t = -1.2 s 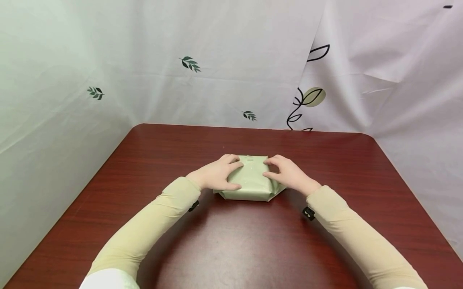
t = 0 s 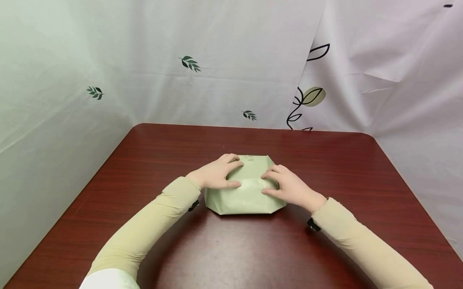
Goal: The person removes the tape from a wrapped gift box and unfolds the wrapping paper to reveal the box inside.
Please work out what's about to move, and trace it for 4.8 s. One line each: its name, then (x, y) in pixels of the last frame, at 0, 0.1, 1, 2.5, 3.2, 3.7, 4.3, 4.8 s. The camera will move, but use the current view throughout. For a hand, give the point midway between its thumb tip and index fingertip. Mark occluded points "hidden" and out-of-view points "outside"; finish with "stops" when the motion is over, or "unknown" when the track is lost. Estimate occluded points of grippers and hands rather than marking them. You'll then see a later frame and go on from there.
green and cream wrapping paper: (248, 185) (248, 187) (248, 195) (249, 207) (248, 204) stops
left hand: (239, 175) (239, 174) (240, 174) (239, 175) (239, 175) (239, 175) (235, 166) (231, 162)
right hand: (259, 188) (259, 190) (268, 233) (270, 259) (265, 198) (268, 180) (273, 162) (273, 150)

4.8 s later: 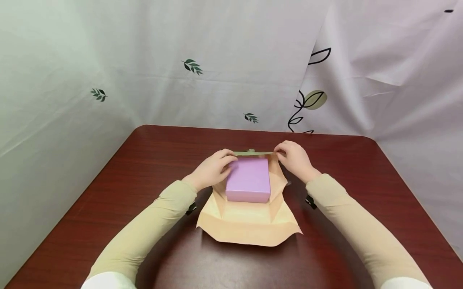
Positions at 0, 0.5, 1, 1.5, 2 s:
green and cream wrapping paper: (249, 206) (249, 204) (250, 191) (250, 189) (248, 187)
left hand: (232, 165) (229, 163) (227, 163) (220, 168) (216, 182)
right hand: (274, 153) (269, 151) (270, 158) (275, 162) (275, 170)

